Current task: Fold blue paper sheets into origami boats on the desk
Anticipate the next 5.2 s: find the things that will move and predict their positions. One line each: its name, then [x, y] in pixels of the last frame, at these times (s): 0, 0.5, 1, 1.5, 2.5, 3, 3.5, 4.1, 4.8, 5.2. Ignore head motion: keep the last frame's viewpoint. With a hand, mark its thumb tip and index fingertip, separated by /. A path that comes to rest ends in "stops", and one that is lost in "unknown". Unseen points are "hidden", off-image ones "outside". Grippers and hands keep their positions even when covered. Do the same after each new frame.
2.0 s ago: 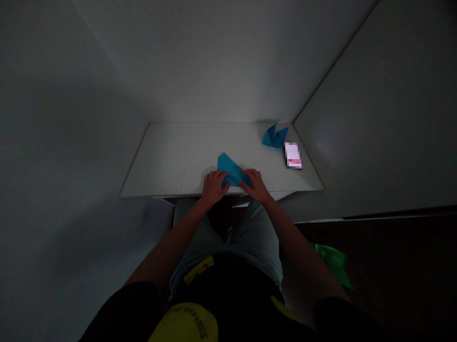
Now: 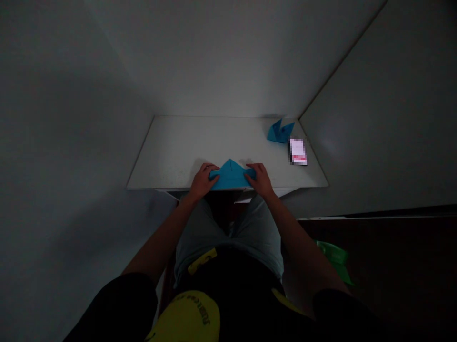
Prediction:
left hand: [217, 175]/[218, 168] [227, 190]/[231, 177] [219, 172]/[217, 171] [217, 174]/[219, 169] [216, 180]/[217, 169] [217, 181]/[214, 167] [218, 180]/[214, 167] [221, 177]/[216, 173] [212, 178]/[219, 175] [220, 191]/[222, 178]
right hand: [246, 173]/[245, 165] [241, 189]/[240, 175] [253, 169]/[253, 167] [249, 174]/[244, 170] [257, 190]/[250, 181] [251, 180]/[251, 170] [251, 173]/[254, 163] [252, 173]/[255, 164] [259, 177]/[253, 177] [238, 193]/[234, 177]

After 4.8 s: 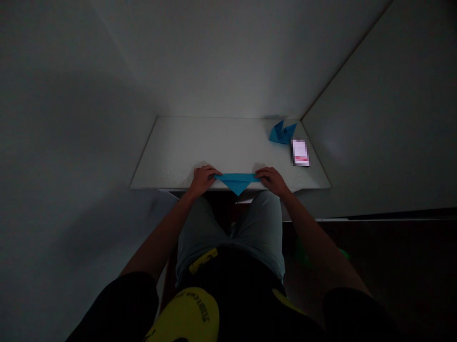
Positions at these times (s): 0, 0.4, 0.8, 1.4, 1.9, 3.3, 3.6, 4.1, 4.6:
blue paper sheet / origami boat: [238, 182] [233, 181] [239, 183] [239, 163] [237, 164] [235, 171] [238, 175] [237, 177] [238, 173]
left hand: [213, 178]/[221, 175] [222, 191]/[224, 178] [221, 189]/[224, 184] [221, 165]/[220, 163] [225, 170]/[222, 165] [228, 176]/[229, 169] [229, 173]/[229, 171] [236, 193]/[239, 173] [230, 168]/[232, 165]
right hand: [260, 177]/[255, 177] [239, 193]/[236, 178] [246, 196]/[249, 173] [256, 168]/[257, 166] [251, 172]/[251, 165] [244, 177]/[239, 172] [246, 172]/[245, 168] [239, 191]/[238, 172] [248, 168]/[245, 168]

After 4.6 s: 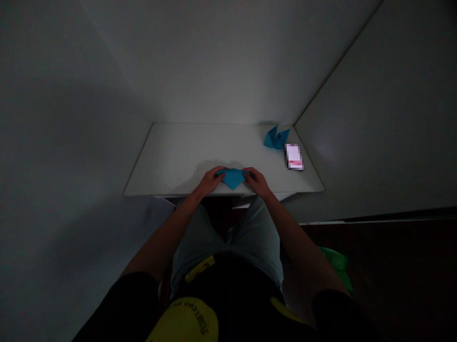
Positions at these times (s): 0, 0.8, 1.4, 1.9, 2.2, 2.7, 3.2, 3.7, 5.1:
left hand: [226, 172]/[228, 170] [237, 181]/[234, 175] [238, 184]/[232, 171] [236, 183]/[233, 169] [235, 183]/[233, 170] [231, 179]/[230, 166] [232, 175]/[234, 164] [231, 175]/[232, 169] [231, 166]/[228, 171]
right hand: [244, 173]/[241, 172] [233, 177]/[236, 178] [236, 178]/[231, 169] [234, 178]/[233, 169] [234, 178]/[234, 168] [236, 177]/[235, 167] [235, 178]/[237, 166] [243, 175]/[239, 171] [244, 167]/[242, 172]

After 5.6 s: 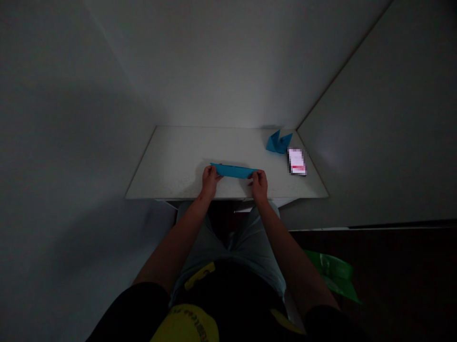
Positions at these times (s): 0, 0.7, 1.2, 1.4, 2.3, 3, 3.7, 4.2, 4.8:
blue paper sheet / origami boat: [234, 171] [235, 174] [233, 175] [227, 177] [269, 146] [267, 147] [233, 142] [222, 148] [223, 150]
left hand: [214, 163]/[214, 168] [231, 176]/[227, 174] [216, 162]/[217, 172] [211, 161]/[216, 167] [215, 182]/[212, 174] [218, 183]/[211, 171] [220, 183]/[211, 168] [217, 146]/[213, 135] [223, 143]/[225, 138]
right hand: [254, 171]/[254, 174] [243, 176]/[248, 176] [251, 171]/[245, 188] [247, 176]/[242, 172] [265, 158]/[265, 158] [270, 156]/[269, 159] [233, 154]/[234, 148] [225, 156]/[225, 151] [229, 144]/[229, 143]

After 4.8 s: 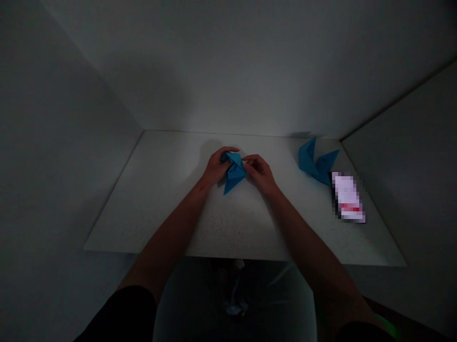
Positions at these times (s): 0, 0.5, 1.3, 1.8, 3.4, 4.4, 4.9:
blue paper sheet / origami boat: [234, 171] [239, 169] [241, 168] [246, 165] [248, 165] [253, 164] [247, 157]
left hand: [234, 159]/[237, 152] [234, 155]/[227, 147] [225, 146]/[225, 153] [243, 162]/[237, 160] [244, 161]/[247, 145] [234, 148]/[233, 154] [222, 143]/[219, 149]
right hand: [244, 166]/[243, 161] [243, 164]/[245, 154] [252, 162]/[252, 151] [256, 161]/[259, 151] [248, 162]/[253, 160] unknown

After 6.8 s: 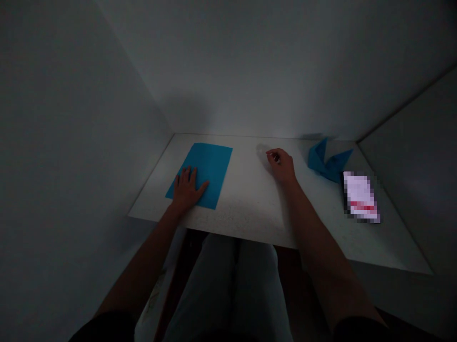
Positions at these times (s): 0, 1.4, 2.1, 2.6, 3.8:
blue paper sheet / origami boat: [204, 174] [180, 179] stops
blue origami boat: [318, 159] [278, 148] [264, 163] [252, 175] [251, 162]
left hand: [205, 181]/[194, 168] [267, 162]/[265, 161] [259, 182]/[259, 179] [254, 165]/[251, 165] [249, 161]/[245, 156]

